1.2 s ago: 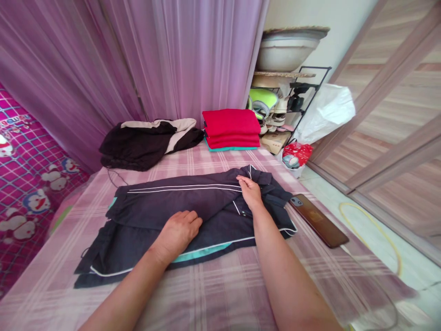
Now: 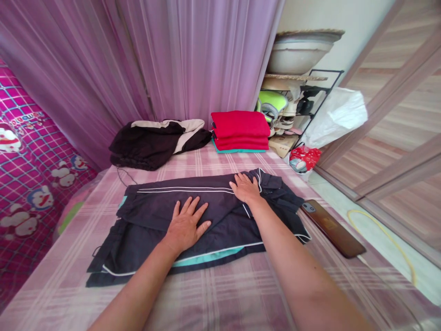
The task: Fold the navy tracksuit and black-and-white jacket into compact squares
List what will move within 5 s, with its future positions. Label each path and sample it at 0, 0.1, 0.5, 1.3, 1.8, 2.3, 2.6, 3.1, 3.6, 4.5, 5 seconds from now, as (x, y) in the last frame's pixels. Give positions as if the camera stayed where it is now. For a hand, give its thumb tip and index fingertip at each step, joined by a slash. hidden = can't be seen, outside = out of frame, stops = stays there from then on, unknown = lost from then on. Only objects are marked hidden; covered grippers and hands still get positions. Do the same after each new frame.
left hand: (208, 221)/(207, 204) (208, 221)/(207, 204) (210, 221)/(207, 204) (213, 226)/(208, 204) (199, 226)/(190, 203) unknown
right hand: (231, 181)/(233, 175) (231, 180)/(234, 174) (232, 179)/(237, 173) (212, 198)/(211, 189) stops

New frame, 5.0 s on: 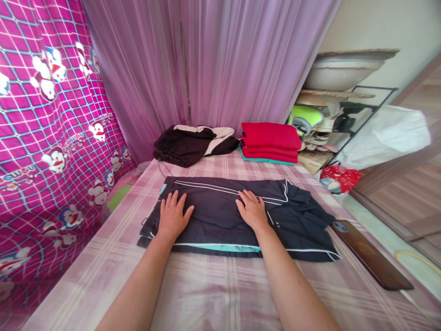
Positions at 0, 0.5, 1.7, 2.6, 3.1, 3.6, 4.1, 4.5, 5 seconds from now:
navy tracksuit jacket with white piping: (234, 216) (234, 216) (234, 216) (234, 216) (234, 216) (229, 214) (225, 217) (226, 217) (238, 215)
right hand: (238, 200)/(237, 192) (232, 199)/(230, 189) (247, 208)/(247, 197) (246, 209)/(246, 199) (244, 211)/(242, 201) (214, 185)/(211, 183) (176, 186)/(168, 177) (176, 182)/(172, 180) (202, 164)/(196, 163)

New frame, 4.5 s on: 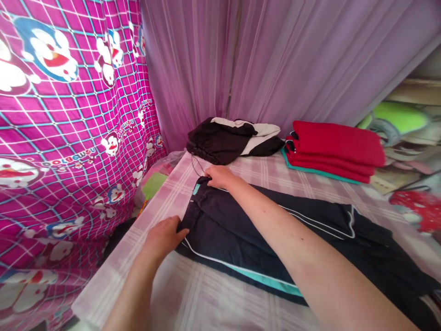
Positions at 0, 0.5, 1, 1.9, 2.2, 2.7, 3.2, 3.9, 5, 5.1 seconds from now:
navy tracksuit jacket with white piping: (270, 241) (297, 252) (312, 248) (312, 251) (307, 247) (272, 217) (269, 218) (266, 223) stops
left hand: (185, 230)/(179, 230) (224, 223)/(219, 210) (321, 261)/(313, 253) (263, 191)/(247, 179) (257, 199)/(245, 176) (221, 205)/(208, 194) (221, 205)/(217, 204) (265, 230)/(262, 211) (250, 234)/(248, 213) (248, 239)/(247, 217)
right hand: (209, 182)/(205, 179) (245, 169)/(238, 166) (300, 192)/(286, 189) (312, 207)/(310, 196) (358, 222)/(370, 220) (298, 158)/(297, 148) (315, 216)/(320, 209) (280, 222)/(275, 205) (277, 267)/(274, 242) (284, 268)/(281, 243)

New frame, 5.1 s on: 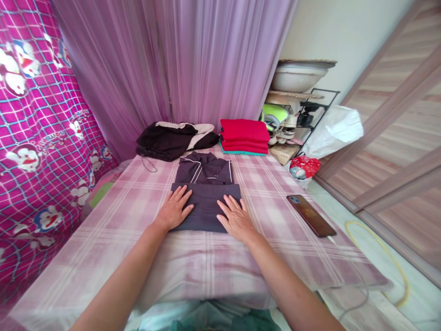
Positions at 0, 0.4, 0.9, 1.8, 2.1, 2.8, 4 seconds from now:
left hand: (193, 205)/(192, 192) (198, 217)/(199, 204) (186, 216)/(186, 204) (184, 231)/(184, 208) (181, 225)/(184, 211) (172, 196)/(172, 187) (207, 198)/(204, 185)
right hand: (217, 214)/(217, 201) (220, 214)/(219, 202) (227, 218)/(225, 204) (234, 229)/(229, 210) (234, 224)/(229, 211) (241, 190)/(242, 186) (214, 197)/(215, 186)

